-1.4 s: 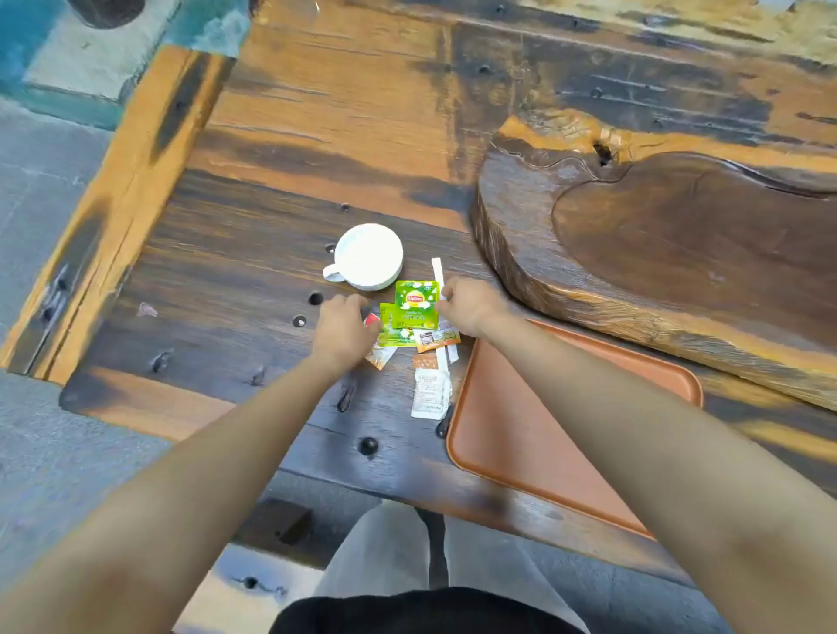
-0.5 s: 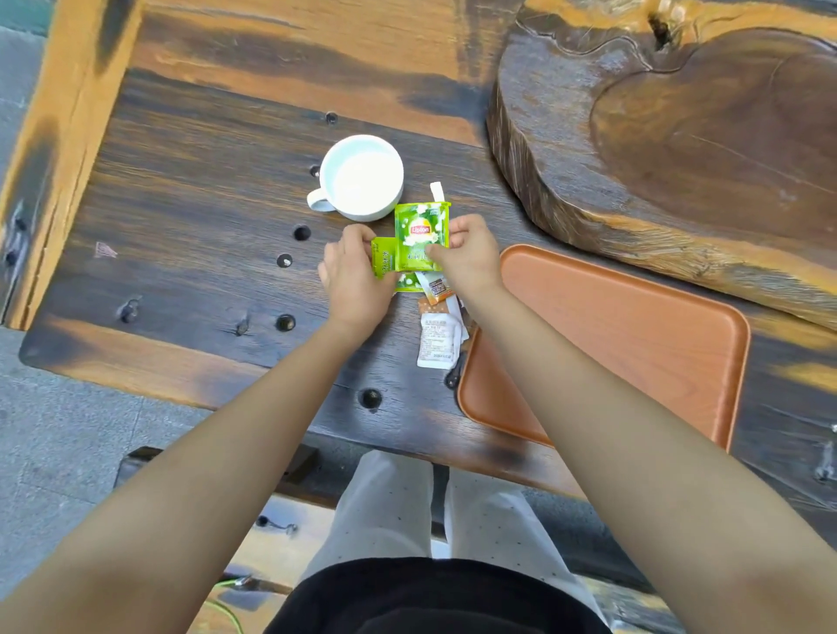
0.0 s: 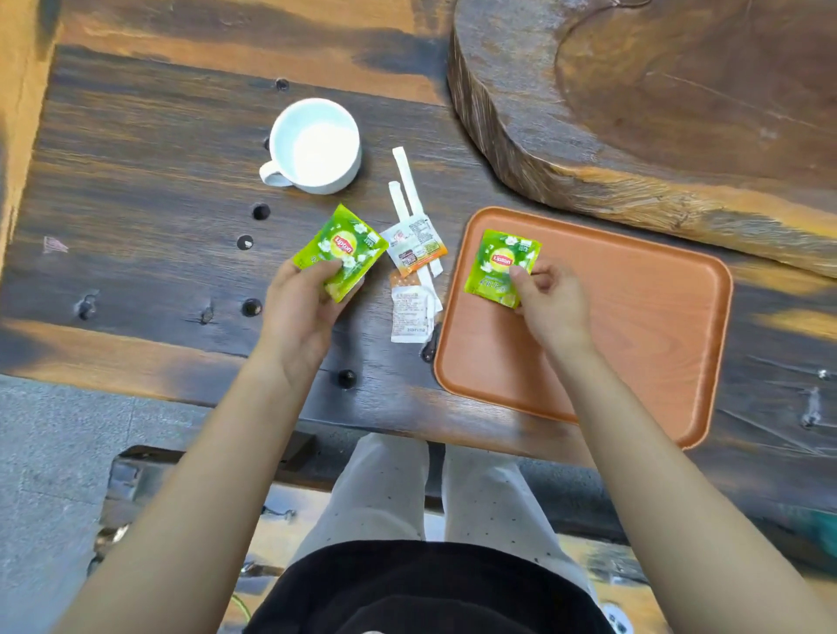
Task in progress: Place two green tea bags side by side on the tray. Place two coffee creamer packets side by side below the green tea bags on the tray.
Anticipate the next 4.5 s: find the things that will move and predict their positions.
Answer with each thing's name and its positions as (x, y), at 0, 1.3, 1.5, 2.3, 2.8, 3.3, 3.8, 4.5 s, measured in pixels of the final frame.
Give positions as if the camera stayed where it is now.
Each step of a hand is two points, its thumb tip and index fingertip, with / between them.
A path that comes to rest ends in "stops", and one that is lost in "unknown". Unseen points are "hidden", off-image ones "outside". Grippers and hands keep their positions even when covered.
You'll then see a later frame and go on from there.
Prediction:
green Lipton tea bag: (340, 251) (527, 248) (580, 254) (561, 267) stops
Coffee-mate creamer packet: (413, 244) (413, 244) (413, 244) (413, 244) (413, 244) (413, 244) (417, 241) (481, 336)
Coffee-mate creamer packet: (344, 257) (344, 257) (344, 257) (344, 257) (344, 257) (344, 257) (343, 252) (400, 254)
left hand: (341, 263)/(334, 247) (515, 258)/(516, 250) (505, 261)/(509, 240) (505, 284)/(502, 257) (508, 282)/(501, 255) (377, 244)/(376, 225) (340, 268)/(315, 225) (402, 265)/(410, 250)
right hand: (505, 266)/(516, 268) (530, 259)/(528, 244) (587, 261)/(592, 255) (569, 261)/(592, 243) (540, 271)/(558, 245) (478, 246)/(481, 231) (421, 243)/(429, 211) (476, 369)/(486, 331)

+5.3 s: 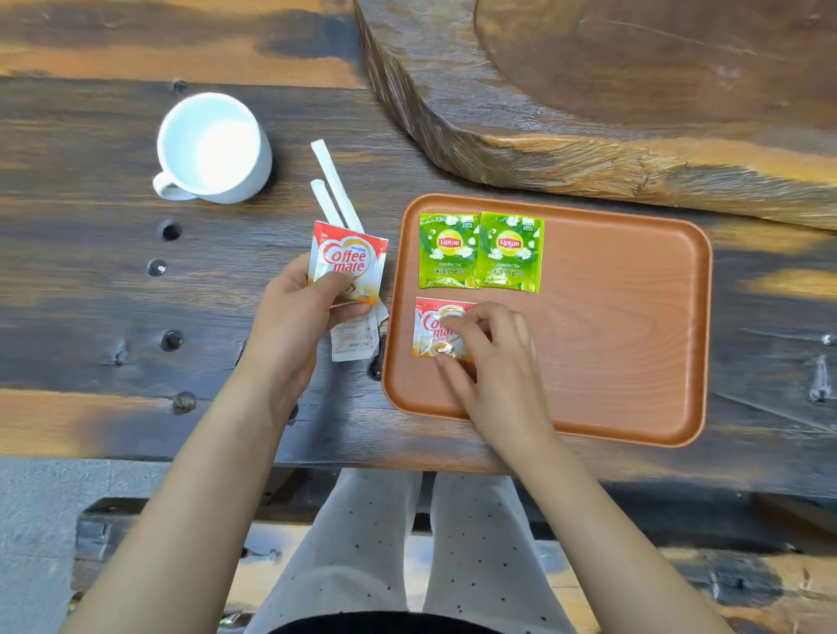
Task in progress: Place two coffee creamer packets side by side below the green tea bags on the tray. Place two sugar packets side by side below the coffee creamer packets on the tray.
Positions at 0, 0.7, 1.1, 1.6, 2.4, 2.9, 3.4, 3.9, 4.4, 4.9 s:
Coffee-mate creamer packet: (348, 264) (357, 260) (421, 283) (535, 325) (510, 328) stops
brown and white sugar packet: (338, 289) (338, 289) (338, 289) (338, 289) (338, 289) (338, 289) (338, 289) (338, 289) (327, 287) (314, 284)
left hand: (347, 274)/(357, 257) (357, 270)/(367, 254) (412, 295)/(428, 280) (459, 333)/(461, 310) (459, 343)/(461, 320) (458, 343)/(460, 321) (360, 303)/(371, 283) (449, 337)/(458, 324) (390, 309)/(399, 288) (348, 311)/(332, 305)
right hand: (444, 358)/(445, 323) (493, 307)/(498, 274) (472, 304)/(477, 266) (528, 321)/(537, 307) (501, 348)/(496, 319) (506, 343)/(497, 318) (470, 305)/(469, 281) (501, 346)/(503, 320) (484, 319)/(481, 301) (350, 297)/(339, 274)

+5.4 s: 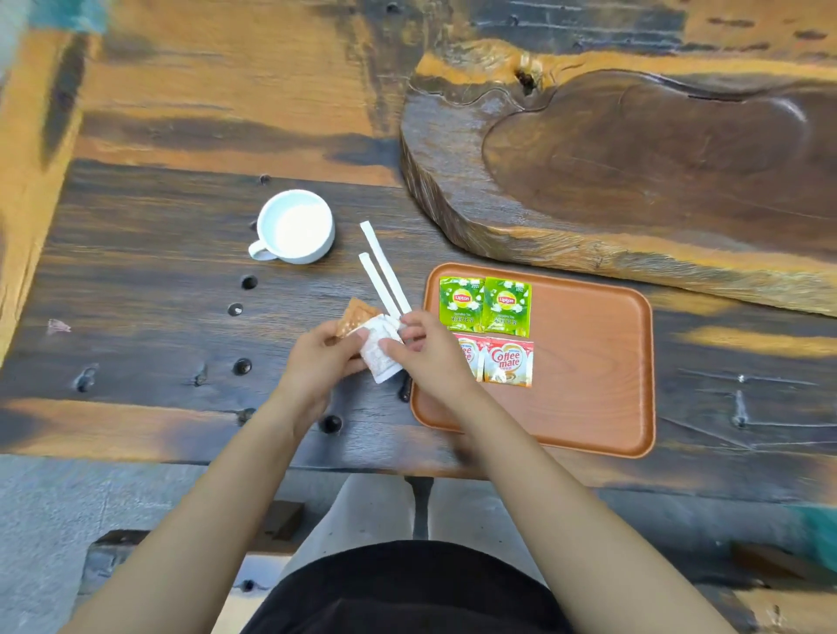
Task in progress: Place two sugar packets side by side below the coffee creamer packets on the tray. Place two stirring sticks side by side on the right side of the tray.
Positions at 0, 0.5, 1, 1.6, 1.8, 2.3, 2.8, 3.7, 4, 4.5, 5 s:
brown and white sugar packet: (382, 348) (480, 382) (463, 416) (452, 405) (455, 408) hidden hidden (461, 404) stops
brown and white sugar packet: (357, 322) (368, 339) (367, 361) (373, 379) (392, 379) (483, 408) (496, 422) (502, 408) stops
left hand: (364, 332)/(372, 328) (372, 335)/(380, 333) (372, 357)/(377, 355) (375, 374)/(383, 375) (393, 375)/(400, 375) (477, 402)/(483, 402) (494, 429)/(497, 421) (461, 416)/(465, 394) (460, 415)/(465, 393) (444, 375)/(444, 360) (384, 321)/(363, 307)
right hand: (381, 343)/(393, 323) (500, 390)/(492, 385) (486, 439)/(480, 418) (451, 437)/(448, 415) (442, 436)/(440, 403) (495, 406)/(496, 398) (500, 416)/(511, 415) (510, 403)/(519, 399) (511, 409)/(525, 393) (488, 390)/(489, 378) (408, 272)/(406, 259)

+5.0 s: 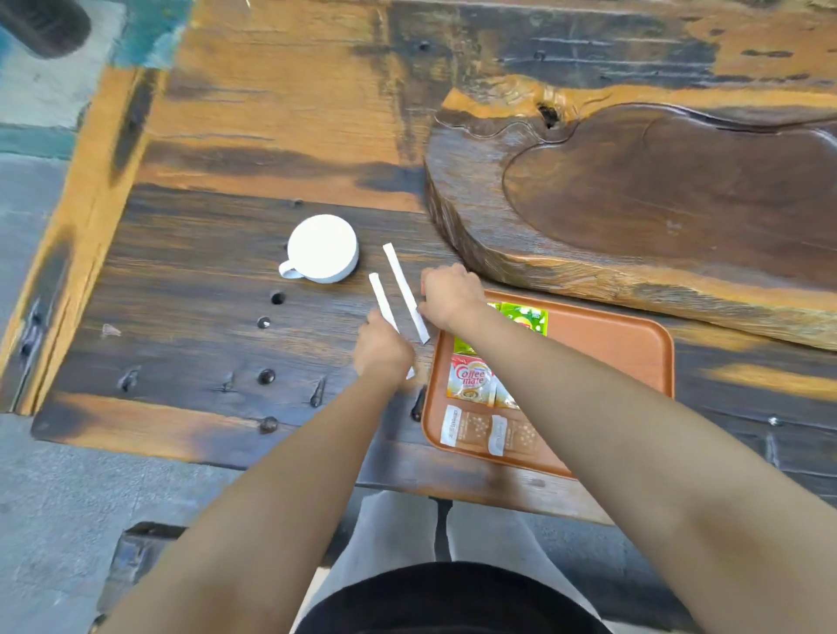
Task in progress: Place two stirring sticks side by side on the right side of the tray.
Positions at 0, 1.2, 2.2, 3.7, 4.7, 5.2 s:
white wrapped stirring stick: (407, 293) (462, 279) (652, 430) (631, 424) (813, 507) (813, 507)
white wrapped stirring stick: (390, 323) (419, 315) (576, 376) (634, 446) (803, 494) (735, 460)
left hand: (401, 341)/(382, 326) (425, 332)/(424, 335) (533, 375)/(539, 371) (544, 406)/(549, 402) (574, 411)/(587, 412) (433, 378)/(425, 366)
right hand: (426, 295)/(426, 282) (456, 297)/(470, 297) (614, 425)/(628, 432) (586, 406)/(589, 412) (641, 398)/(646, 407) (627, 395)/(625, 397)

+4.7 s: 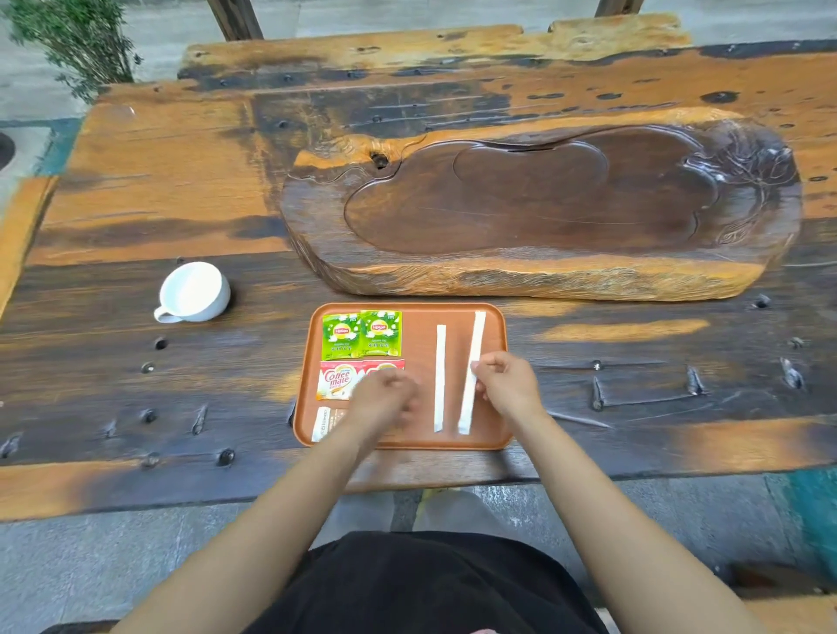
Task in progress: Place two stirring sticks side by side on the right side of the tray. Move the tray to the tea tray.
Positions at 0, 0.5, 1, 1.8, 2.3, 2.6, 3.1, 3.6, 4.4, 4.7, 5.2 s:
white wrapped stirring stick: (472, 373) (471, 381) (472, 381) (550, 194) stops
orange-brown rectangular tray: (405, 375) (405, 375) (405, 375) (403, 374) (409, 374) (425, 350) (428, 275) (443, 217) (492, 200) (493, 197) (488, 187)
left hand: (411, 385)/(419, 382) (303, 386)/(300, 379) (296, 388)/(303, 377) (302, 381)/(306, 377) (303, 388)/(310, 377) (312, 363)/(318, 348) (313, 303)/(316, 289) (339, 247)/(344, 239) (396, 220)/(401, 211) (398, 217)/(401, 210) (379, 211)/(383, 207)
right hand: (473, 365)/(470, 370) (475, 369)/(476, 372) (474, 373)/(483, 367) (506, 376)/(508, 374) (521, 389)/(517, 378) (539, 360)/(534, 350) (542, 277)/(538, 265) (546, 217)/(542, 210) (586, 200)/(583, 198) (586, 197)/(583, 196) (562, 187)/(567, 183)

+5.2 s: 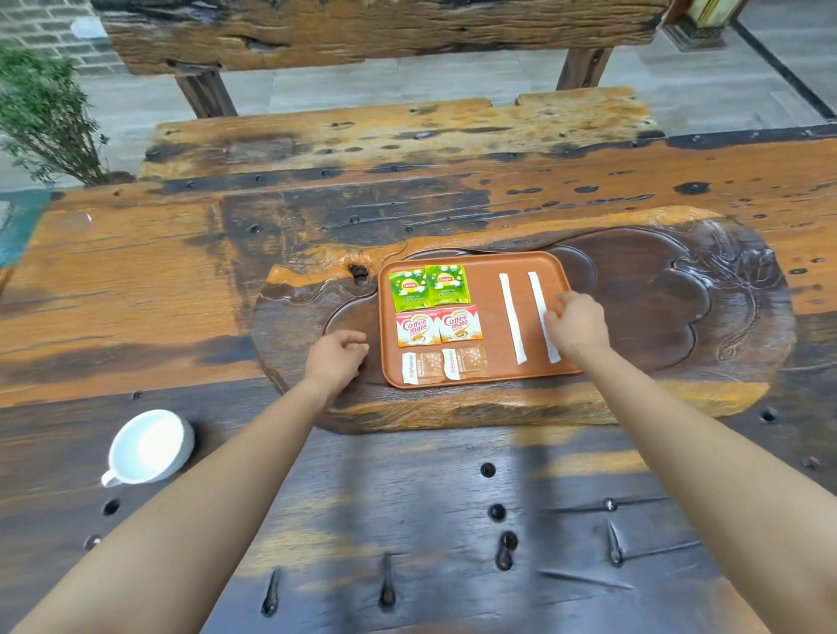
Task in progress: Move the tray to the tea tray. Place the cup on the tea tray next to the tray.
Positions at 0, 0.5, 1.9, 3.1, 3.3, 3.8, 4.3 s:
white cup: (150, 447) (150, 447) (205, 359) (349, 312) stops
left hand: (361, 344)/(365, 336) (248, 489)/(254, 481) (171, 391)/(175, 390) (313, 313)/(317, 315) (310, 317)/(316, 313) (312, 327)/(320, 309) (280, 351)/(285, 327)
right hand: (555, 311)/(558, 301) (324, 471)/(321, 440) (331, 491)/(335, 441) (320, 507)/(325, 457) stops

